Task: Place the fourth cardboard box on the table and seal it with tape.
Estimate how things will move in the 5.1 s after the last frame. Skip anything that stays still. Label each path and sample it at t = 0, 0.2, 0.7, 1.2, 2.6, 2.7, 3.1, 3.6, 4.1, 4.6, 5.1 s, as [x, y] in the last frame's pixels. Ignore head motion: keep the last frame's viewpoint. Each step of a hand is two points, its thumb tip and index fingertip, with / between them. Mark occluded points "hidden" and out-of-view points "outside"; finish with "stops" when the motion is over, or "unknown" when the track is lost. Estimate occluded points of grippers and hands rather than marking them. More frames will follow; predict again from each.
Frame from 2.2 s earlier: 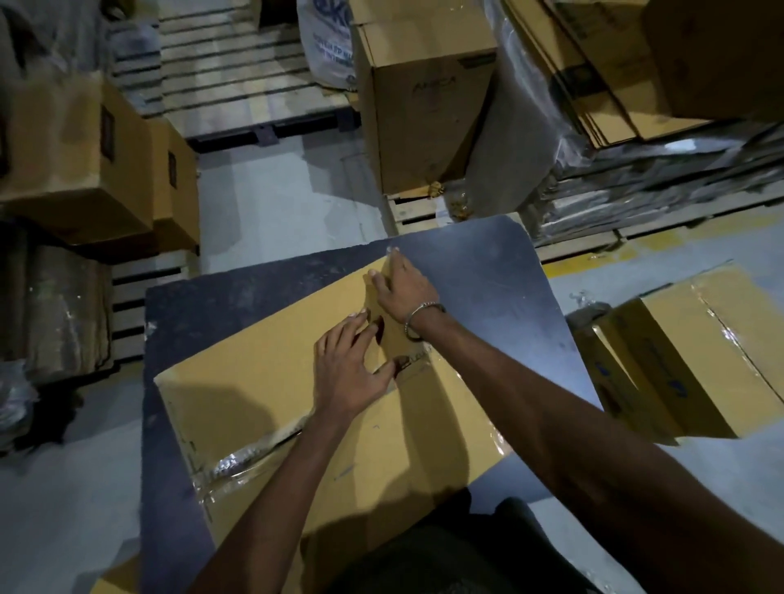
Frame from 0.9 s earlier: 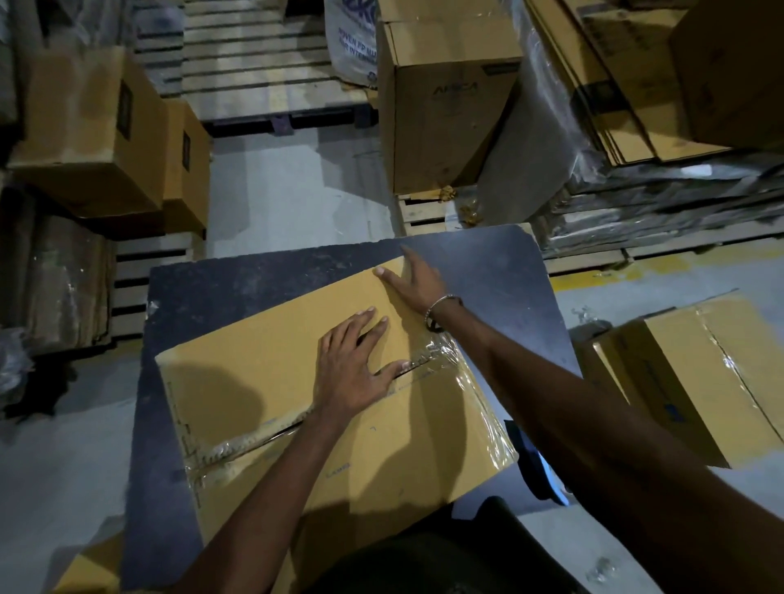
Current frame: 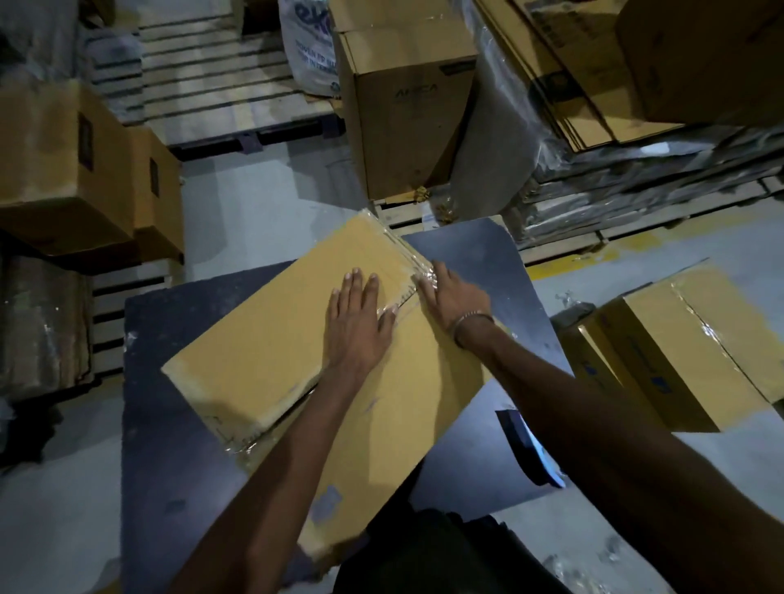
cardboard box with worn taped seam: [337, 374] [345, 358] [344, 344] [351, 354] [372, 353] [372, 353] [372, 353] [372, 353] [369, 352] [373, 348] [374, 348]
blue tape dispenser: [539, 451] [539, 451] [539, 451] [550, 447] [290, 424] [264, 413] [190, 408] [210, 396] [219, 390] [206, 390] [231, 417]
left hand: [391, 307]/[368, 279] [412, 347]/[393, 316] [432, 362]/[405, 336] [478, 417]/[466, 366] [254, 364]/[275, 383] [210, 348]/[241, 372] [174, 372]/[180, 368] [177, 341]/[176, 349] [196, 348]/[197, 352] [195, 346]/[195, 346] [194, 343]/[197, 344]
right hand: [420, 274]/[437, 263] [439, 266]/[463, 264] [483, 322]/[493, 299] [533, 474]/[551, 468] [283, 449]/[331, 441] [255, 437]/[292, 428] [154, 422]/[186, 424] [191, 394]/[207, 399] [179, 393]/[214, 393] [194, 372]/[241, 385] [222, 401]/[265, 418]

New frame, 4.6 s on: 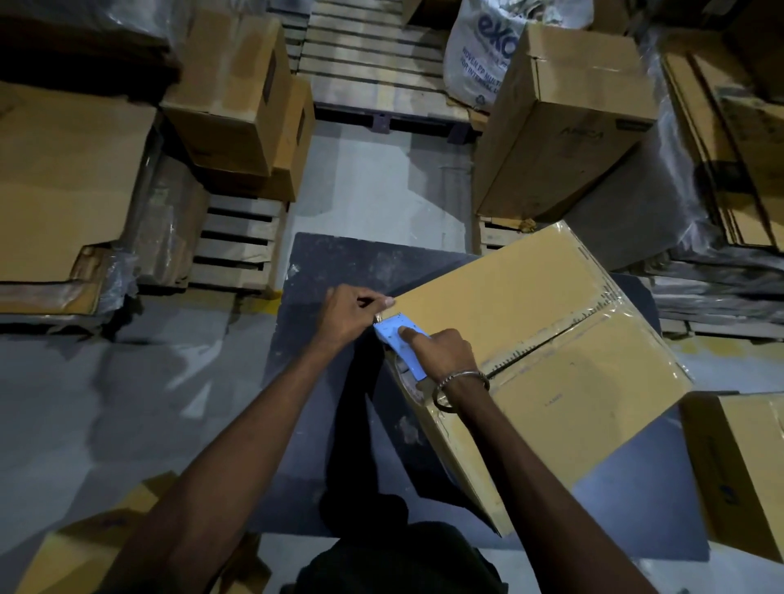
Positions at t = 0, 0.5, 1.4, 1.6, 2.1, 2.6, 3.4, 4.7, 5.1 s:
blue tape dispenser: [403, 345] [418, 379] [429, 395] [437, 407] [460, 456] [480, 489] [526, 559] outside outside
left hand: [391, 301]/[386, 301] [394, 299]/[386, 300] [426, 280]/[395, 308] [424, 281]/[393, 304] [425, 278]/[394, 305] [441, 312]/[421, 293] [474, 358]/[433, 319] [518, 425]/[481, 371] [518, 424]/[482, 371]
right hand: [404, 326]/[424, 352] [418, 361]/[439, 389] [430, 376]/[446, 407] [436, 388]/[455, 416] [459, 430]/[483, 463] [476, 462]/[497, 494] [513, 522]/[550, 574] outside [548, 585]/outside

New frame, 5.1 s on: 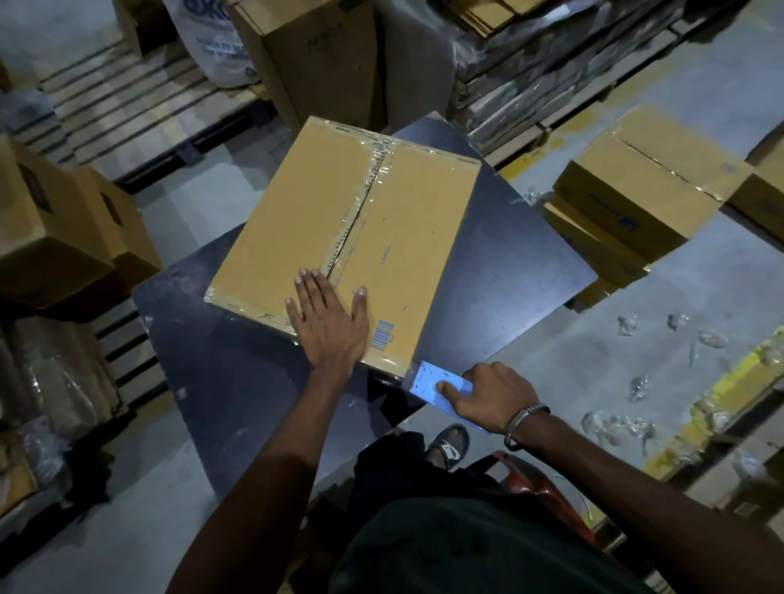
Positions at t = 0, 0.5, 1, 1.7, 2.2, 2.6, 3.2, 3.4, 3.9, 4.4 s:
blue tape dispenser: [447, 391] [439, 389] [450, 389] [507, 309] [503, 297] stops
left hand: [358, 291]/[311, 276] [360, 292]/[312, 277] [360, 292]/[311, 278] [360, 292]/[312, 277] [360, 291]/[313, 275] [367, 323]/[342, 280] [361, 344]/[368, 314] [350, 344]/[368, 313] [352, 350]/[363, 314] [354, 359]/[353, 315]
right hand: [441, 379]/[479, 398] [430, 376]/[468, 394] [435, 369]/[457, 379] [495, 316]/[519, 321] [507, 311]/[517, 306] [415, 345]/[430, 319] [404, 379]/[388, 307] [396, 387]/[385, 307] [381, 389]/[382, 311] [372, 367]/[393, 309]

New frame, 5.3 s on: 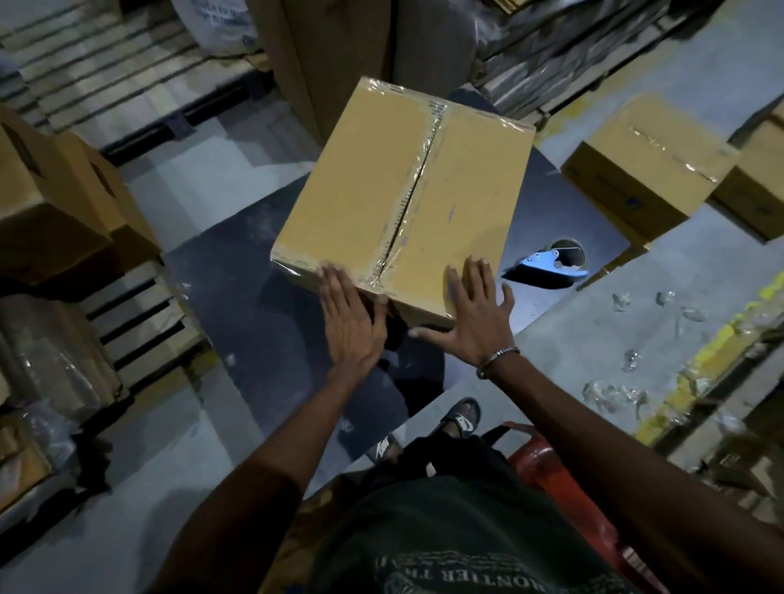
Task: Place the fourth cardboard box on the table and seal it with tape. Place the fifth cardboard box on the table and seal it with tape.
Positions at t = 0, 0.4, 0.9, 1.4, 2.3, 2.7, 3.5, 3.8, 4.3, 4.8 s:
cardboard box with worn taped seam: [408, 202] [406, 199] [411, 200] [410, 200] [410, 199] [412, 198] [417, 202] [469, 138] [678, 80] [755, 67]
left hand: [382, 293]/[335, 270] [311, 257]/[304, 267] [266, 235]/[283, 254] [288, 245]/[272, 250] [275, 242]/[276, 273] [339, 248]/[325, 277] [390, 222]/[349, 269] [438, 163]/[384, 192] [644, 41]/[591, 36] [739, 24]/[707, 9]
right hand: [415, 326]/[453, 265] [404, 275]/[415, 244] [403, 273]/[416, 242] [403, 274]/[417, 247] [391, 275]/[411, 240] [404, 216]/[408, 179] [454, 99]/[469, 112] [546, 27]/[562, 42] outside outside

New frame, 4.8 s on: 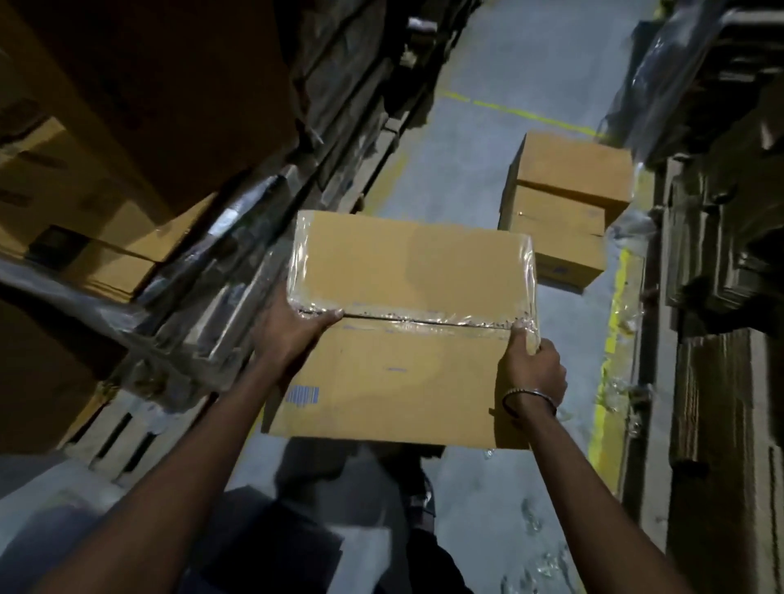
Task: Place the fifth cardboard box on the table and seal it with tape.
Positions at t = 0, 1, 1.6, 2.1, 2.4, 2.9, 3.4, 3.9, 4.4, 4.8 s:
cardboard box with worn taped seam: [407, 328] [282, 571] stops
left hand: [346, 311]/[310, 284] [313, 392]/[299, 377] outside unknown
right hand: [526, 324]/[527, 347] [376, 376]/[377, 375] outside unknown

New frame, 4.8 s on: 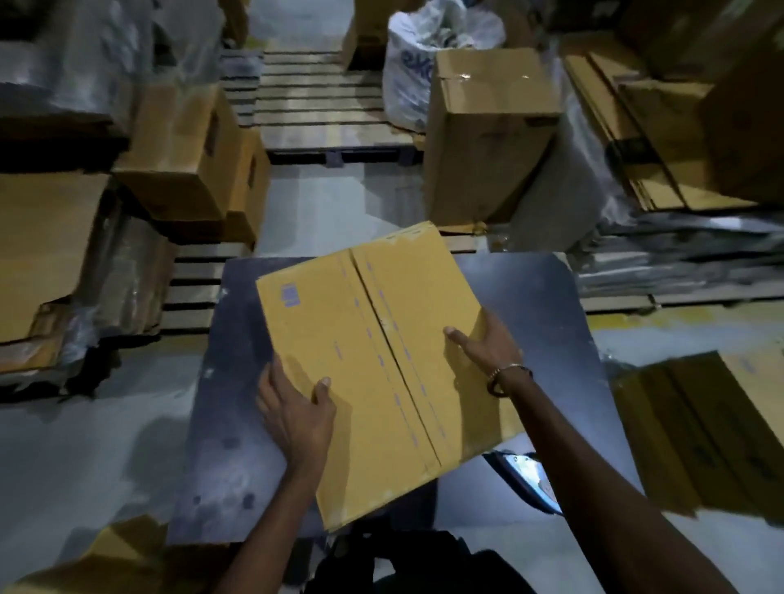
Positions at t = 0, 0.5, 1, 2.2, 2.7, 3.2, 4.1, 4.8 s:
blue tape dispenser: [530, 480] [530, 472] [539, 471] [423, 359] [389, 354] [385, 347] [375, 312] [367, 306]
cardboard box with purple stamp: [390, 365] [379, 350] [377, 350] [405, 383] [405, 383] [405, 383] [405, 383] [408, 372]
left hand: [324, 381]/[280, 359] [452, 414]/[449, 378] [449, 416]/[446, 377] [374, 342]/[387, 338] [328, 305]/[361, 324] [355, 296]/[360, 313] [337, 247]/[338, 263] [348, 275]/[347, 276]
right hand: [444, 324]/[478, 308] [541, 469]/[548, 476] [542, 493]/[545, 487] [413, 386]/[420, 380] [391, 366]/[397, 370] [379, 342]/[388, 353] [360, 298]/[368, 317] [358, 288]/[368, 305]

